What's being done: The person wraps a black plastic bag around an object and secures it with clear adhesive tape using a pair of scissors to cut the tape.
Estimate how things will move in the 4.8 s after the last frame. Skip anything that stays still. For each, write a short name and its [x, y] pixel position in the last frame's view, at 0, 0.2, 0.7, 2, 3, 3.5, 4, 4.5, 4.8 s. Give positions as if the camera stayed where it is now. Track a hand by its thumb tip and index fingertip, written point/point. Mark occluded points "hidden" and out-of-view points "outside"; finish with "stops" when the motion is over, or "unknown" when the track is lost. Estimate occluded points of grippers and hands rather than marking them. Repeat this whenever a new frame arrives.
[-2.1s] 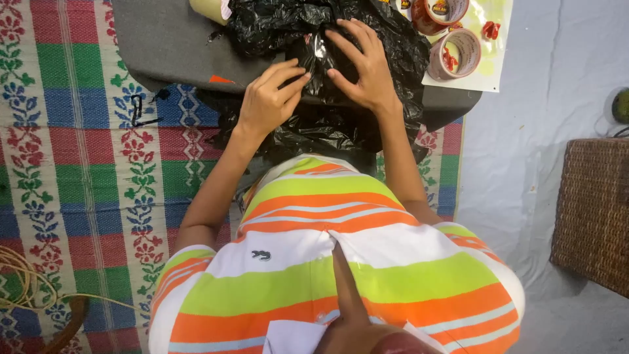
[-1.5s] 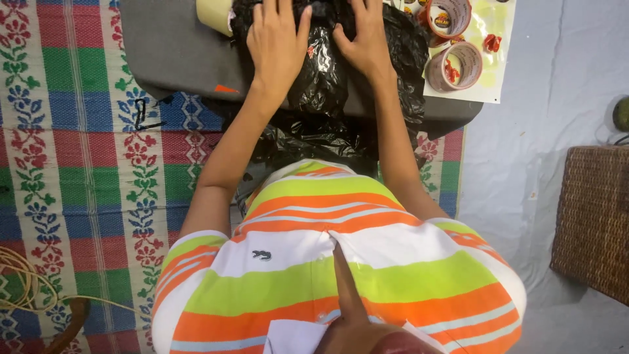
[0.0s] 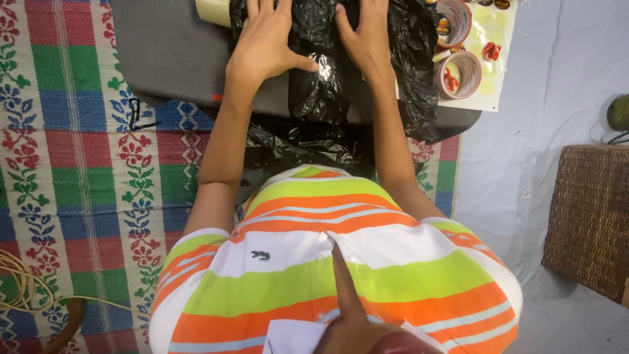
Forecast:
left hand: [309, 62]/outside [299, 3]/outside [308, 28]/outside [287, 5]/outside [315, 32]/outside [317, 87]/[303, 15] [317, 76]/[300, 29] [270, 17]/[316, 26] [317, 45]/[321, 44]
right hand: [339, 9]/outside [334, 35]/outside [332, 48]/outside [337, 35]/outside [346, 20]/outside outside outside outside [338, 23]/outside

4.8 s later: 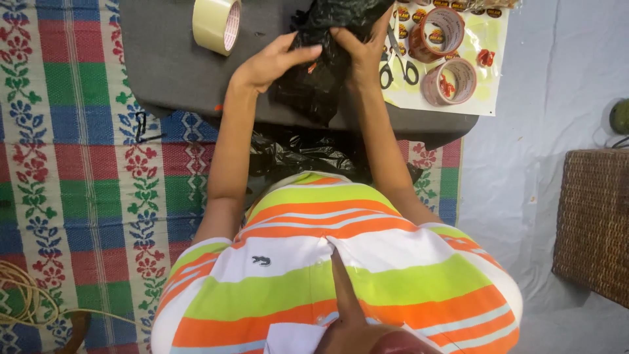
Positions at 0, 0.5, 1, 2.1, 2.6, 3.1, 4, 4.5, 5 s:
black plastic bag wrapped parcel: [324, 47] [332, 51] [309, 44] [326, 39] [334, 37] [329, 46] [318, 46] [317, 39] [322, 38]
left hand: [316, 54]/[320, 53] [324, 79]/[330, 46] [296, 57]/[301, 34] [298, 34]/[297, 6] [307, 27]/outside [303, 25]/[332, 20] [297, 31]/[301, 15] [298, 23]/outside [290, 29]/[294, 4]
right hand: [336, 33]/outside [374, 28]/outside [343, 42]/[333, 21] [331, 52]/[334, 23] [333, 57]/[344, 21] [333, 57]/[337, 26] [354, 50]/[360, 38] [318, 69]/[337, 34] [333, 64]/[346, 48]

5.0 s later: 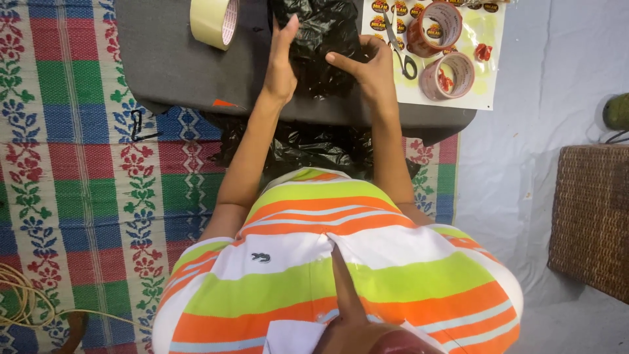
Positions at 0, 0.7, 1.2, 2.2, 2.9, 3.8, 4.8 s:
black plastic bag wrapped parcel: [319, 35] [317, 37] [321, 38] [336, 37] [362, 38] [353, 34] [349, 34]
left hand: [287, 26]/[291, 1] [317, 38]/outside [305, 29]/outside [280, 4]/outside [297, 32]/[302, 13] [296, 73]/[291, 24] [282, 3]/outside
right hand: [331, 61]/[343, 45] [344, 44]/[359, 37] [363, 65]/[362, 41] [354, 54]/[351, 35] [383, 47]/[379, 28] [371, 54]/[376, 30] [375, 62]/[378, 39]

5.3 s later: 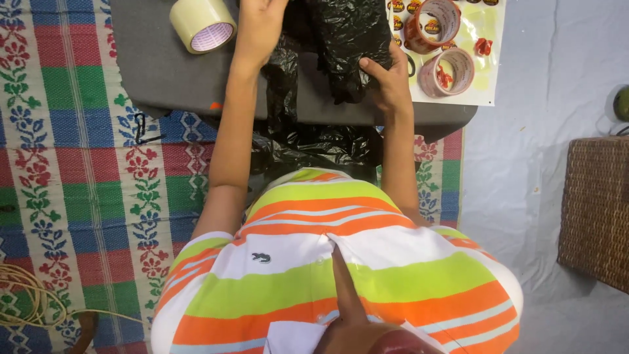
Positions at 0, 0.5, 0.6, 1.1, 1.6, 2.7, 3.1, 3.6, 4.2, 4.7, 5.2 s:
black plastic bag wrapped parcel: [344, 33] [344, 30] [352, 28] [352, 30] [324, 42] [315, 51] [315, 55] [313, 53] [311, 47] stops
right hand: [360, 62]/[366, 38] [367, 52]/[366, 35] [377, 51]/[377, 32] [385, 49]/[386, 31] [335, 60]/[338, 45] [347, 52]/[330, 51] [330, 66]/[353, 41] [338, 56]/[331, 50] [328, 70]/[332, 44] [324, 89]/[328, 49] [321, 79]/[330, 54]

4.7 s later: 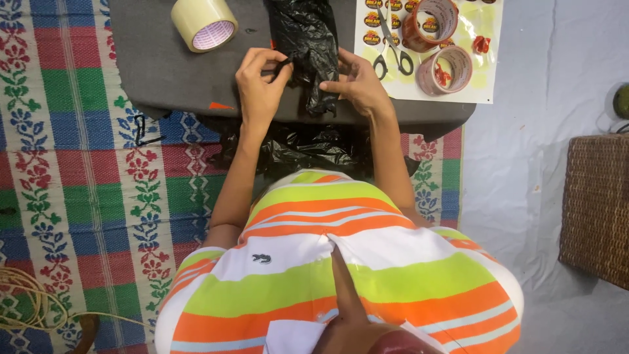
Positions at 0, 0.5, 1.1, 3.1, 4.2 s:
black plastic bag wrapped parcel: [307, 43] [304, 45] [303, 44] [292, 7] [292, 7]
roll of clear adhesive tape: [204, 23] [204, 23] [204, 23] [204, 23] [312, 88]
left hand: [289, 64]/[284, 56] [282, 60]/[271, 63] [302, 71]/[295, 51] outside [317, 85]/[313, 37]
right hand: [323, 86]/[326, 47] [320, 77]/[329, 52] [320, 82]/[341, 70] [331, 37]/[345, 8] [355, 103]/[342, 74]

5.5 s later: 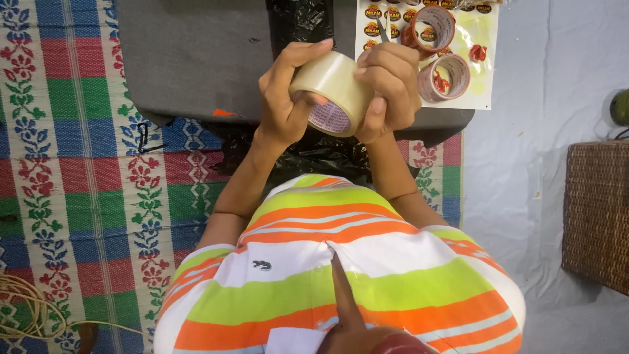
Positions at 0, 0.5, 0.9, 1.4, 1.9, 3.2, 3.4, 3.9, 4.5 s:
roll of clear adhesive tape: [331, 93] [338, 84] [323, 89] [337, 81] [337, 81] [344, 85] [342, 83] [341, 79] [339, 78]
left hand: [324, 100]/[323, 45] [287, 81]/[310, 59] [341, 114]/[319, 53] [352, 121]/[324, 44] [349, 119]/[328, 47] [356, 124]/[340, 52] [353, 121]/[338, 49] [349, 119]/[332, 51] [350, 118]/[332, 46]
right hand: [373, 99]/[363, 70] [364, 72]/[347, 39] [345, 93]/[325, 63] [342, 83]/[350, 58] [341, 85]/[347, 63] [354, 91]/[364, 67] [349, 87]/[362, 64] [351, 86]/[363, 60] [351, 84]/[363, 54]

